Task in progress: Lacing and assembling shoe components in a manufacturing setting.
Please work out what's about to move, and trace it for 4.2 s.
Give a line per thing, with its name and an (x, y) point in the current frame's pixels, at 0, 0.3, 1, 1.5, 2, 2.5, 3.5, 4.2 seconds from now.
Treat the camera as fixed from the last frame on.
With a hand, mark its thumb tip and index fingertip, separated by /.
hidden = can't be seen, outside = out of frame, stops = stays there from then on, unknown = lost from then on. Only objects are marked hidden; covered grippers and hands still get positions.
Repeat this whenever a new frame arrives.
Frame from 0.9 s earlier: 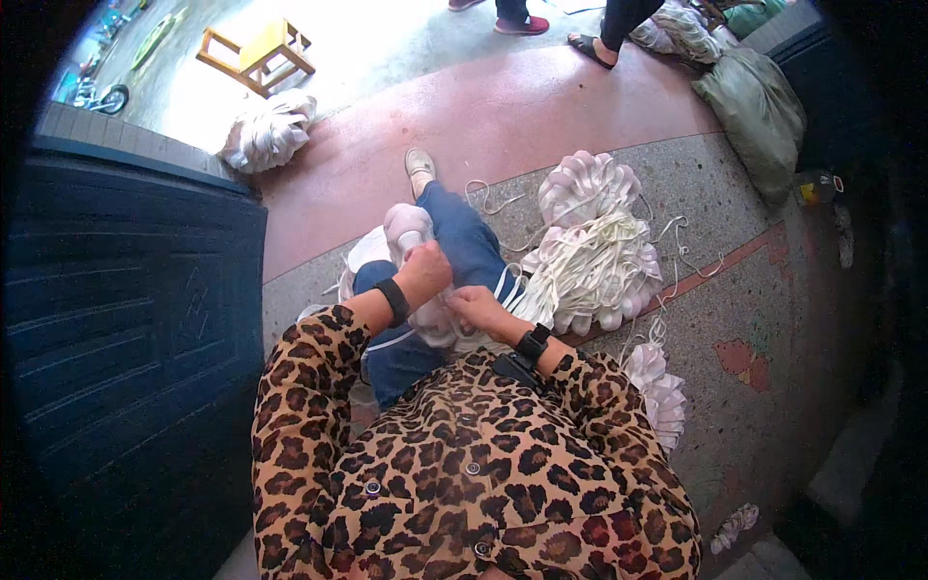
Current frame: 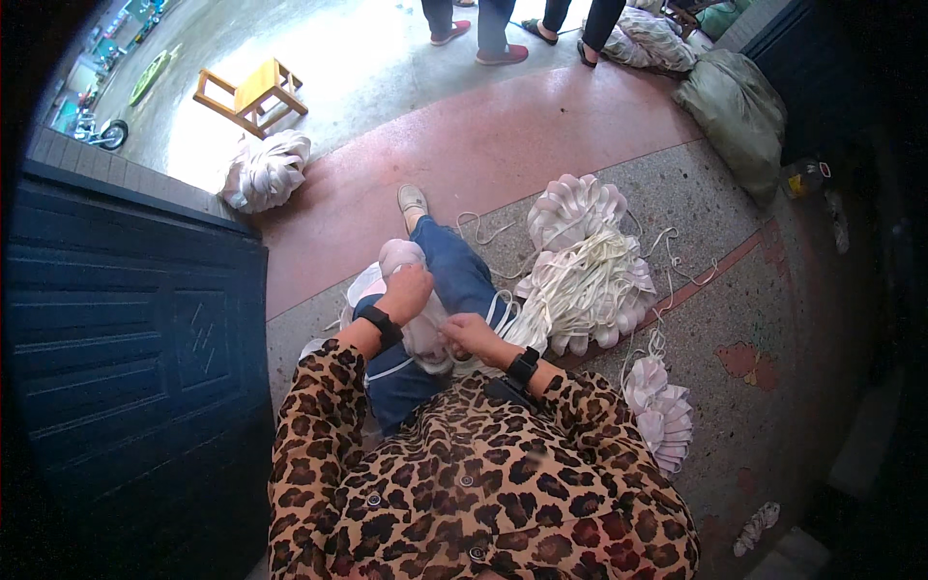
flat white shoelace: (435, 319) (439, 321) (413, 259) (433, 214) (419, 302) (434, 295) stops
left hand: (422, 287)/(421, 288) (425, 275)/(422, 273) (380, 308)/(377, 310) (457, 283)/(454, 252) (149, 331)/(151, 325) (419, 317)/(417, 321) (424, 310)/(415, 311) (421, 290)/(422, 288)
right hand: (441, 328)/(440, 338) (442, 328)/(442, 339) (472, 164)/(445, 149) (680, 34)/(663, 31) (713, 164)/(709, 167) (464, 303)/(465, 301) stops

